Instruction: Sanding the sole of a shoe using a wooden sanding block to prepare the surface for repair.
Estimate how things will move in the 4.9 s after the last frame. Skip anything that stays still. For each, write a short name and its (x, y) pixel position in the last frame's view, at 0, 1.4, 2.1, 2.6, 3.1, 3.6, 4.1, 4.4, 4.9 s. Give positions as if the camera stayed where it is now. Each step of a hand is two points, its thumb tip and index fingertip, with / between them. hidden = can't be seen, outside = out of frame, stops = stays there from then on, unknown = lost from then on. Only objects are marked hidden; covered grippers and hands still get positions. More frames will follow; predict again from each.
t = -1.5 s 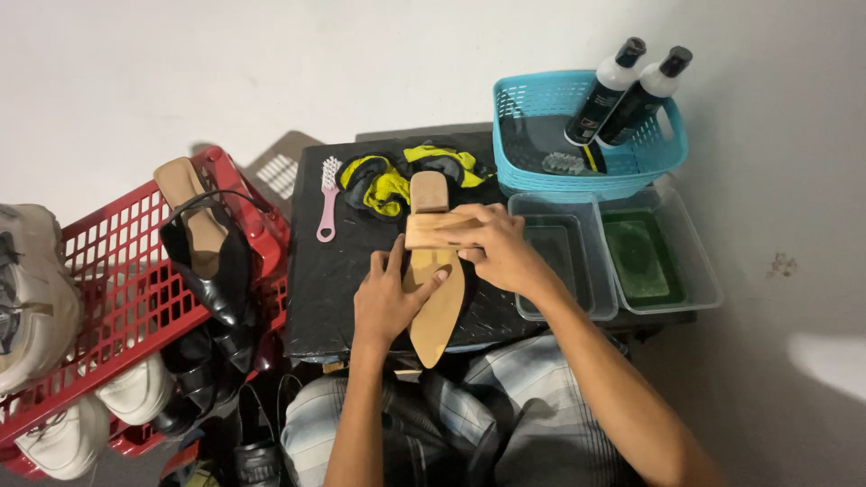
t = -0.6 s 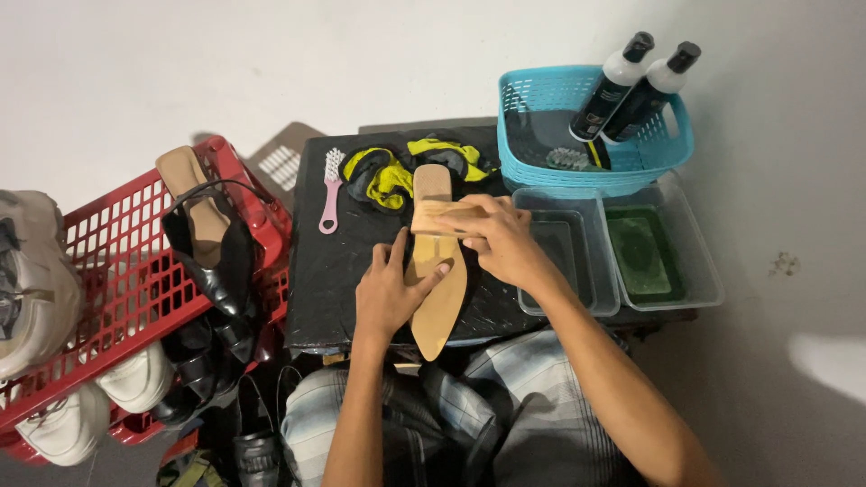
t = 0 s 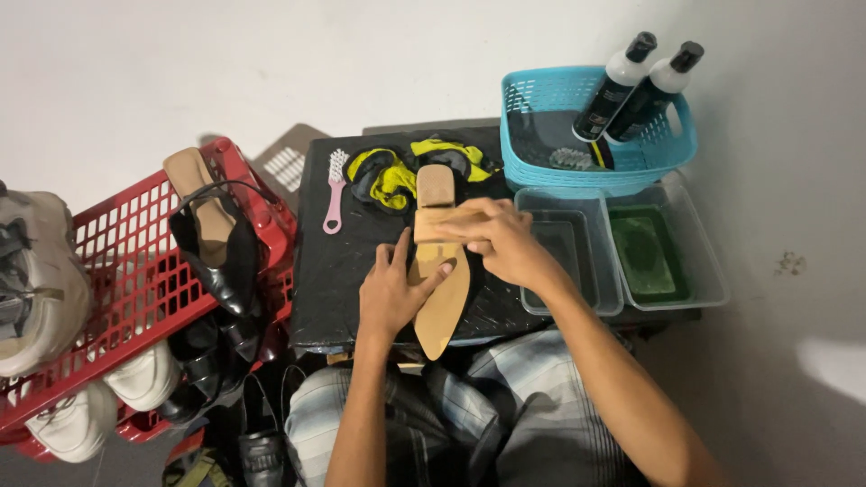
right hand: (470, 246)/(440, 226) (470, 247)/(445, 222) (471, 241)/(436, 221) (473, 245)/(440, 228) (466, 246)/(443, 223) (470, 252)/(444, 233) (468, 250)/(440, 232) (474, 244)/(449, 197) (470, 243)/(456, 217)

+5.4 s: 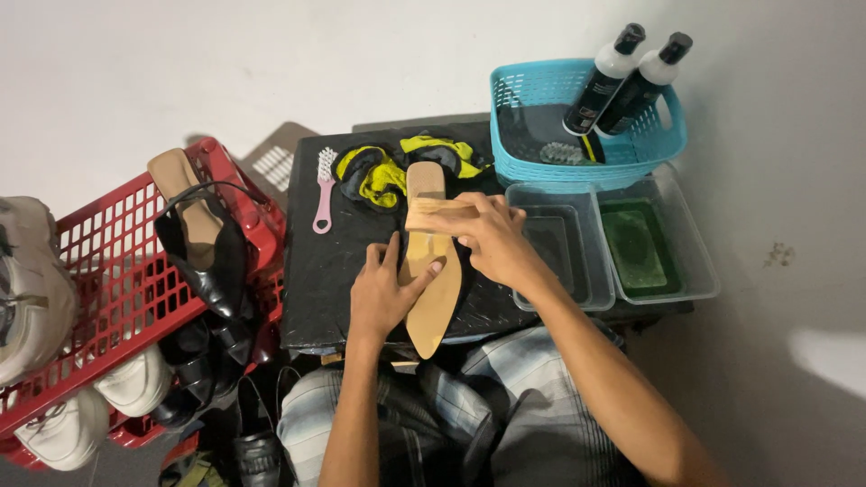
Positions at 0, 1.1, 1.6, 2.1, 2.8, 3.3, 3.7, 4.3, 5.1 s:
right hand: (462, 244)/(445, 223) (458, 246)/(427, 224) (457, 249)/(432, 231) (460, 248)/(421, 226) (462, 242)/(448, 234) (460, 241)/(436, 227) (470, 240)/(433, 222) (460, 241)/(443, 228) (468, 243)/(433, 231)

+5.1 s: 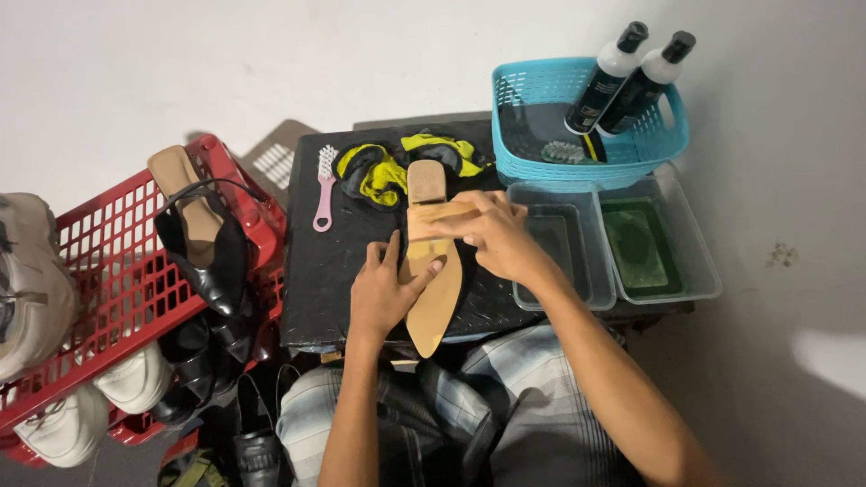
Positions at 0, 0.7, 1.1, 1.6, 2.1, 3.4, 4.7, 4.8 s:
right hand: (469, 241)/(433, 230) (466, 243)/(434, 227) (464, 242)/(438, 218) (447, 250)/(439, 244) (450, 242)/(440, 234) stops

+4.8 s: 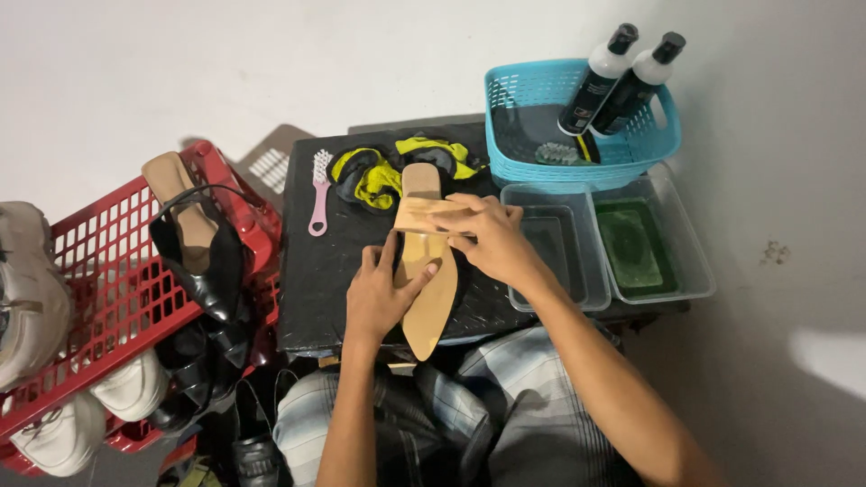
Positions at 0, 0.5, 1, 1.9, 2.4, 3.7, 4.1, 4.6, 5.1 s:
right hand: (450, 242)/(431, 219) (448, 246)/(428, 228) (454, 239)/(436, 222) (445, 237)/(439, 219) (454, 238)/(443, 220) (471, 241)/(440, 222) (474, 245)/(441, 223) (474, 245)/(441, 222) (466, 245)/(445, 218)

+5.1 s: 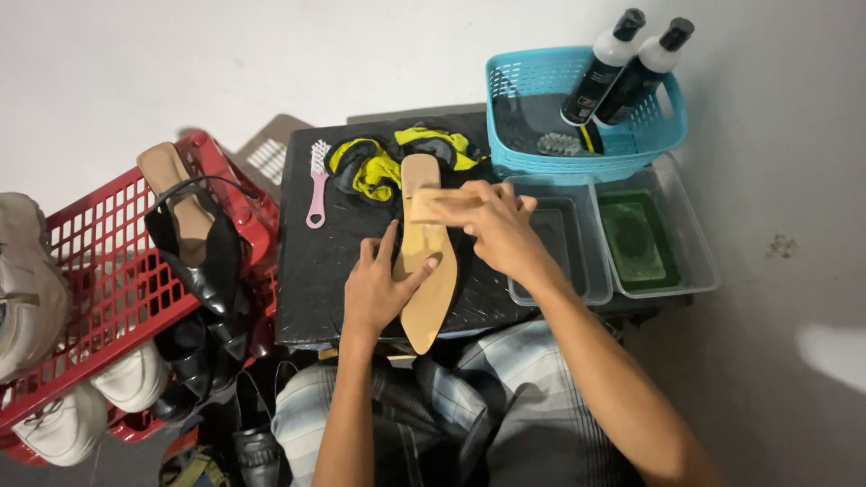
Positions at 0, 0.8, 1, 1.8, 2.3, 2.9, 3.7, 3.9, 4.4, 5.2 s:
right hand: (466, 238)/(445, 210) (461, 234)/(454, 197) (465, 236)/(442, 202) (455, 246)/(441, 201) (460, 246)/(440, 213) (445, 237)/(433, 218) (453, 244)/(430, 222) (472, 228)/(449, 209) (457, 227)/(447, 216) (462, 242)/(437, 216)

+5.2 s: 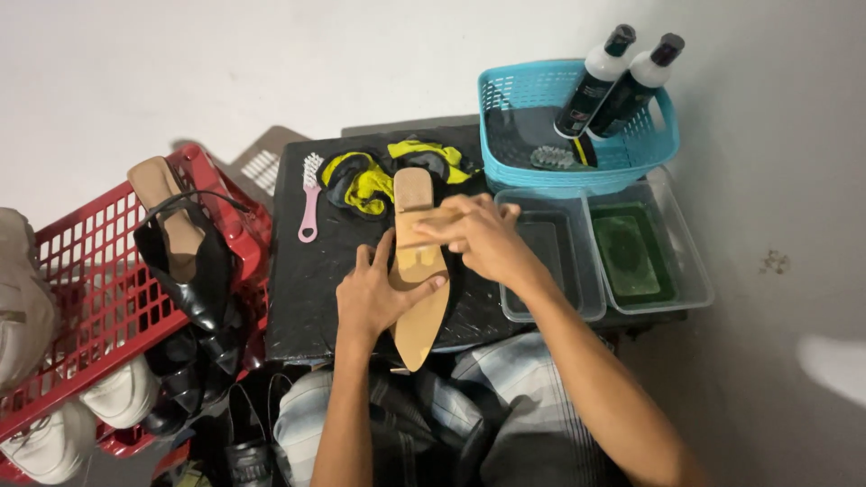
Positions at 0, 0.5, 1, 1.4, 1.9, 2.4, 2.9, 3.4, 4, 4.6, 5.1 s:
right hand: (455, 256)/(430, 229) (440, 251)/(434, 192) (450, 249)/(435, 201) (453, 254)/(437, 214) (458, 261)/(438, 227) (457, 253)/(420, 224) (452, 253)/(431, 247) (450, 253)/(431, 239) (459, 258)/(433, 243) (472, 244)/(437, 230) (472, 242)/(432, 234)

